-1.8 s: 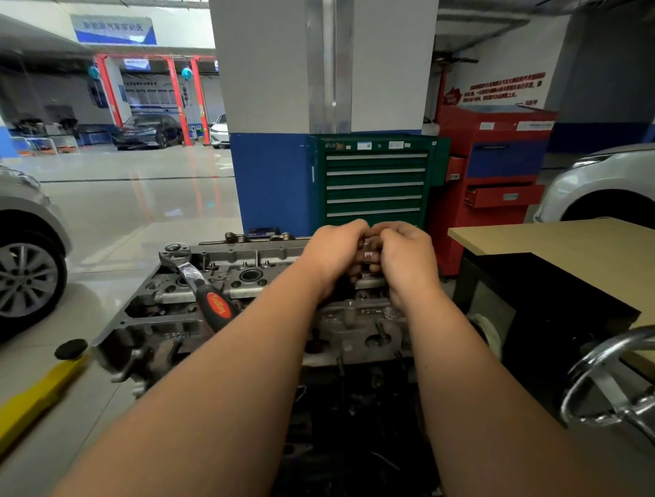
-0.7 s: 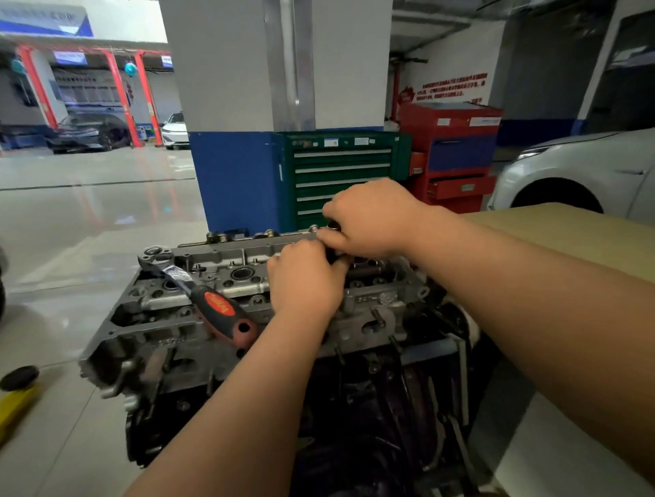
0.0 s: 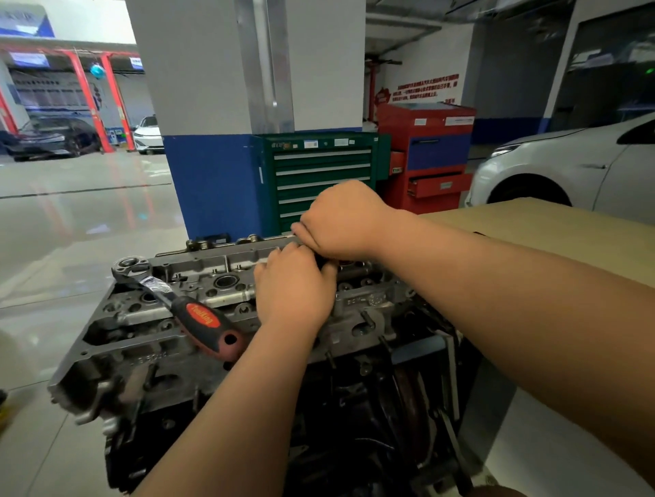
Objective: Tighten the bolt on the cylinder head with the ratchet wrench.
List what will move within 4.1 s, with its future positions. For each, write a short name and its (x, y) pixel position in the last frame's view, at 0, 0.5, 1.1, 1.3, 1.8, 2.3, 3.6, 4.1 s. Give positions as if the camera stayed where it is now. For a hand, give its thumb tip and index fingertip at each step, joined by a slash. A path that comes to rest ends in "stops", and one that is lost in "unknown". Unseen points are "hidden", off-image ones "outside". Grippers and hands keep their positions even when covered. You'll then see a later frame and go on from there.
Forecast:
long bit socket, chrome top and black shaft: hidden hidden hidden hidden hidden (330, 236) hidden (307, 225)
left hand: (329, 254)/(317, 264) (330, 252)/(318, 260) (329, 251)/(319, 267) (329, 251)/(321, 262) (329, 253)/(319, 266) (348, 229)/(331, 222) (334, 191)/(330, 222) (324, 173)/(329, 181)
right hand: (287, 216)/(324, 230) (295, 228)/(328, 231) (304, 222)/(328, 229) (292, 238)/(320, 227) (293, 220)/(328, 226) (361, 200)/(351, 238) (369, 208)/(368, 244) (356, 209)/(355, 238)

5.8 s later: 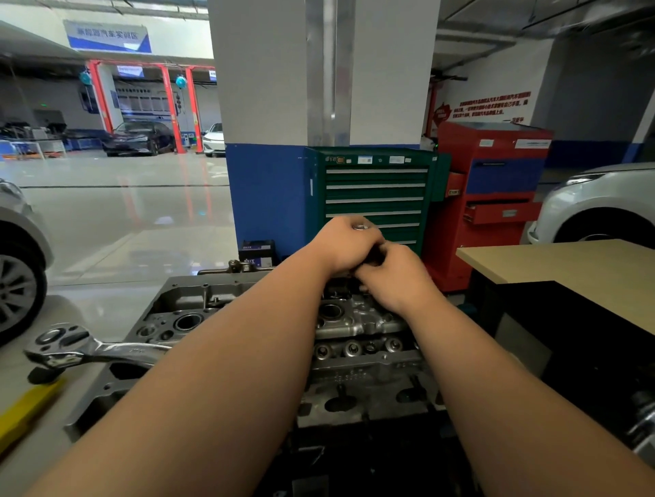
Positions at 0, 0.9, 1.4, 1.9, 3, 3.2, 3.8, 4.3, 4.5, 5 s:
ratchet wrench with red and black handle: (143, 355) hidden hidden (155, 363) stops
long bit socket, chrome top and black shaft: (362, 242) (346, 230) (352, 239) (358, 248) (353, 247) (362, 248) stops
left hand: (380, 236)/(384, 243) (364, 206)/(358, 237) (354, 209)/(346, 240) (366, 244)/(357, 248) (358, 227)/(357, 228) (379, 245)/(355, 246) (377, 238)/(358, 236) (373, 234)/(359, 238) (366, 232)/(363, 220) (374, 236)/(364, 230)

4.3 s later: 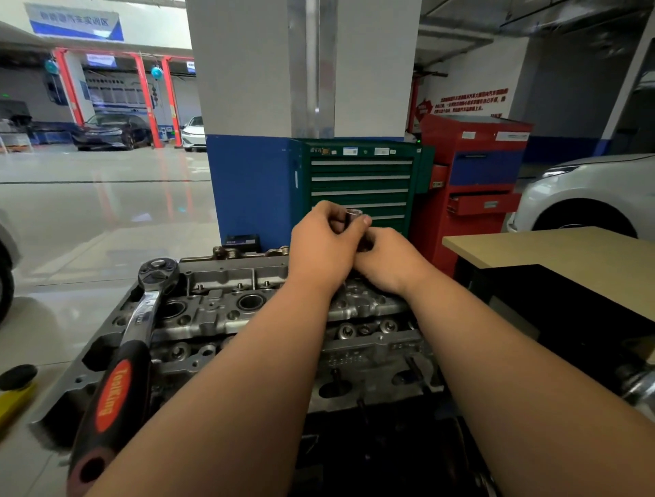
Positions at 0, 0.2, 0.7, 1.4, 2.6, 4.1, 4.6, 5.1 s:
left hand: (365, 214)/(350, 219) (358, 212)/(355, 200) (366, 216)/(356, 210) (355, 216)/(348, 201) (355, 215)/(348, 202) (359, 218)/(337, 188) (369, 220)/(351, 206) (361, 220)/(353, 219)
right hand: (343, 253)/(333, 250) (345, 256)/(336, 258) (350, 254)/(342, 257) (345, 256)/(337, 257) (344, 254)/(332, 251) (347, 254)/(338, 255) (355, 253)/(351, 263) (342, 254)/(330, 251)

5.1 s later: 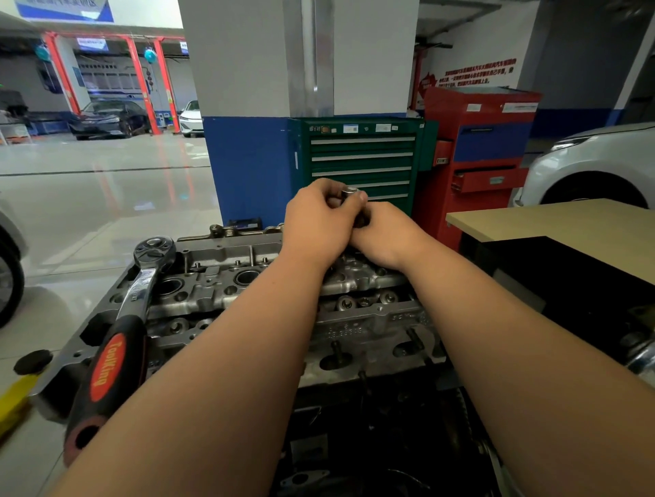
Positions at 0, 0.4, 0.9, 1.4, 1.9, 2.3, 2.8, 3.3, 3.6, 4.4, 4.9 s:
long bit socket, chrome top and black shaft: (350, 207) (350, 208) (348, 208) (348, 209) (348, 210) (350, 209) (348, 211) (346, 211) (347, 209) (347, 212) (390, 181)
left hand: (359, 191)/(351, 191) (358, 189)/(349, 184) (363, 186)/(330, 166) (363, 192)/(349, 193) (356, 191)/(341, 163) (365, 197)/(345, 179) (359, 196)/(351, 191) (354, 191)/(339, 168) (356, 189)/(346, 191) (357, 196)/(344, 194) (335, 179)/(334, 182)
right hand: (341, 228)/(329, 226) (341, 229)/(331, 226) (345, 231)/(342, 234) (343, 229)/(333, 224) (341, 235)/(343, 242) (350, 230)/(346, 239) (343, 234)/(336, 239) (344, 234)/(341, 242) (338, 230)/(330, 236) (344, 231)/(335, 235) (379, 172)/(375, 175)

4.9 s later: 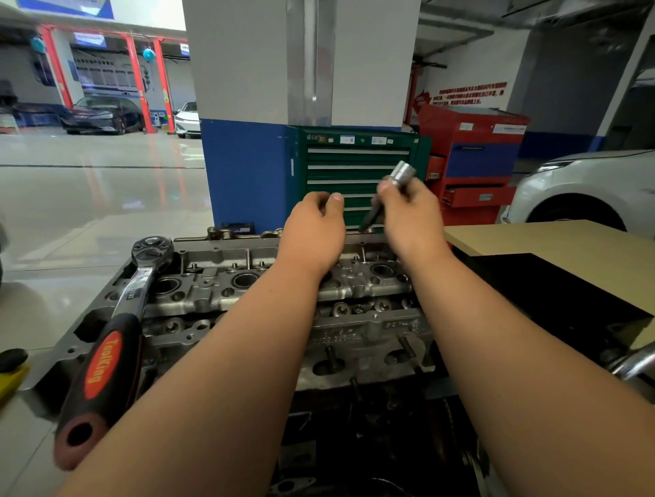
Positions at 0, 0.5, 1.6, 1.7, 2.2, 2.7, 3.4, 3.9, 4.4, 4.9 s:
long bit socket, chrome top and black shaft: (388, 193) (395, 211) (396, 230) (395, 232) (405, 226) (412, 216) (402, 219) (400, 220) (405, 211) (409, 211)
left hand: (335, 188)/(333, 191) (350, 232)/(353, 241) (356, 238)/(355, 251) (356, 238)/(355, 253) (359, 239)/(356, 252) (386, 249)/(387, 252) (387, 244)/(392, 247) (390, 241)/(398, 243) (417, 196)/(403, 203) (423, 202)/(405, 205)
right hand: (378, 184)/(373, 186) (385, 206)/(383, 206) (393, 195)/(388, 194) (387, 198)/(385, 197) (394, 207)/(397, 208) (406, 197)/(404, 197) (394, 214)/(395, 211) (395, 234)/(390, 237) (400, 229)/(395, 233) (405, 226)/(398, 237)

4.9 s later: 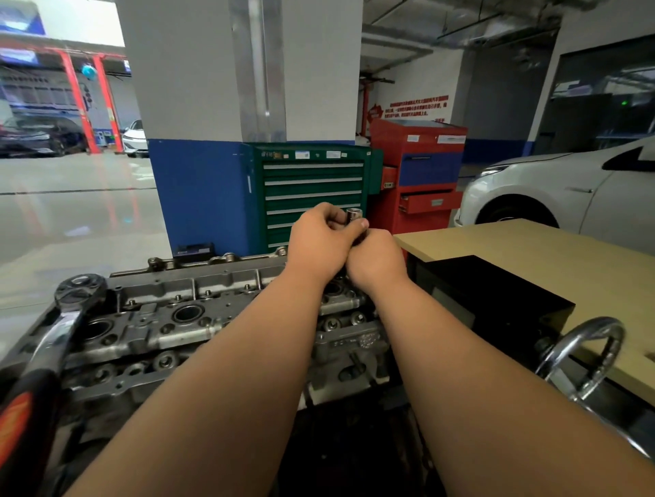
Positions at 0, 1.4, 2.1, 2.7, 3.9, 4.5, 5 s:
left hand: (365, 219)/(348, 223) (370, 220)/(349, 216) (363, 207)/(358, 199) (378, 203)/(375, 219) (361, 216)/(351, 220) (363, 217)/(347, 227) (141, 284)/(128, 268)
right hand: (352, 242)/(347, 254) (352, 257)/(354, 266) (348, 266)/(345, 255) (344, 260)/(343, 263) (340, 257)/(351, 268) (337, 256)/(354, 267) (330, 247)/(357, 192)

